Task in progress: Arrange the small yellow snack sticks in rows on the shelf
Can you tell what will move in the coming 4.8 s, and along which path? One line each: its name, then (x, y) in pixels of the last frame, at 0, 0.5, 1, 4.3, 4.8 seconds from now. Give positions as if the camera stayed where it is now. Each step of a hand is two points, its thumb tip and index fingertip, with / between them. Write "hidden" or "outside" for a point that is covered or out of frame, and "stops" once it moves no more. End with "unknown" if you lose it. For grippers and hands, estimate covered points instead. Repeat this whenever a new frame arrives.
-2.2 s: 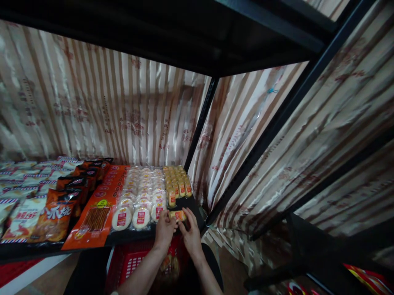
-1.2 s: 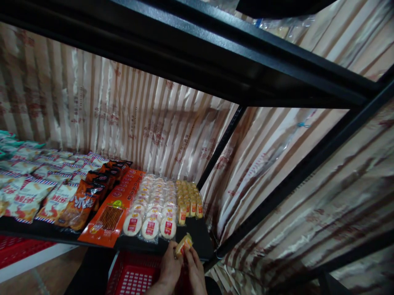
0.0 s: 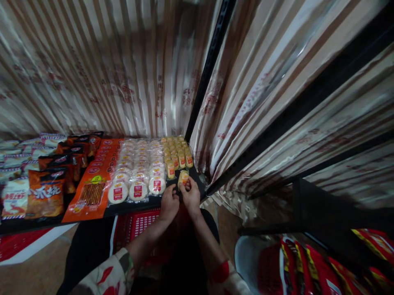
small yellow wrapped snack stick: (183, 179) (180, 169) stops
left hand: (175, 196)/(176, 185) (175, 188)/(175, 176) (174, 189)/(176, 177) unknown
right hand: (182, 184)/(187, 177) (179, 173)/(183, 167) (178, 171)/(182, 167) (151, 244)/(146, 243) (150, 242)/(146, 243)

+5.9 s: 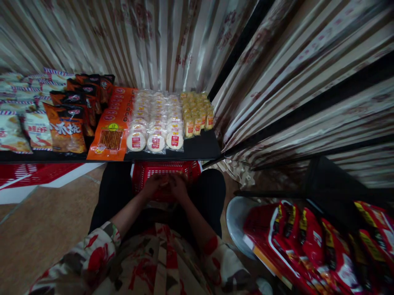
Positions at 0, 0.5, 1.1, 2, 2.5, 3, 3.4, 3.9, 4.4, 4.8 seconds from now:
small yellow wrapped snack stick: hidden (172, 176) (183, 174) (195, 166) (195, 165) (199, 161) (199, 160) (197, 151) (198, 147) (205, 144)
left hand: (165, 180)/(164, 179) (169, 179)/(167, 176) (182, 180)/(179, 173) (194, 170)/(191, 170) (193, 172)/(190, 169) (196, 169)/(193, 165) (198, 168)/(196, 164) (197, 161)/(195, 156) (198, 157)/(196, 151) (201, 156)/(202, 147)
right hand: (172, 181)/(169, 175) (176, 175)/(176, 170) (189, 170)/(190, 164) (199, 163)/(196, 161) (197, 159)/(195, 157) (201, 156)/(200, 153) (200, 155)/(197, 151) (200, 154)/(200, 150) (201, 153)/(200, 147) (203, 152)/(206, 144)

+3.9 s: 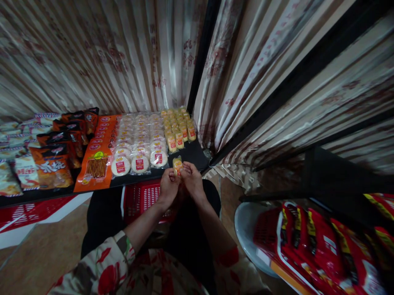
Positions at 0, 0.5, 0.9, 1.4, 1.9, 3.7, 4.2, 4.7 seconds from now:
small yellow wrapped snack stick: (177, 166) (178, 163) (185, 159) (191, 152) (192, 144) (188, 138) stops
left hand: (179, 176)/(177, 171) (179, 172)/(178, 166) (183, 170)/(183, 162) (185, 163)/(187, 154) (190, 152)/(190, 149) unknown
right hand: (181, 169)/(182, 164) (182, 168)/(182, 162) (185, 166)/(187, 157) (189, 158)/(193, 150) (191, 150)/(195, 144) (193, 151)/(193, 144) (181, 148)/(179, 144) (184, 120)/(183, 115)

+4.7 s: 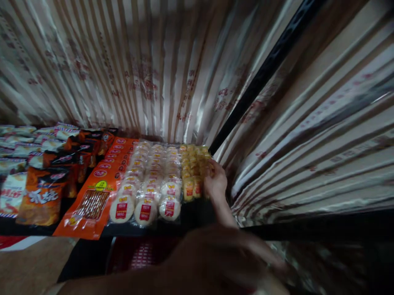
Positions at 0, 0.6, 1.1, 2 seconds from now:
right hand: (210, 168)/(209, 161) (201, 151)/(200, 146) (194, 150)/(193, 145) (203, 154)/(197, 147)

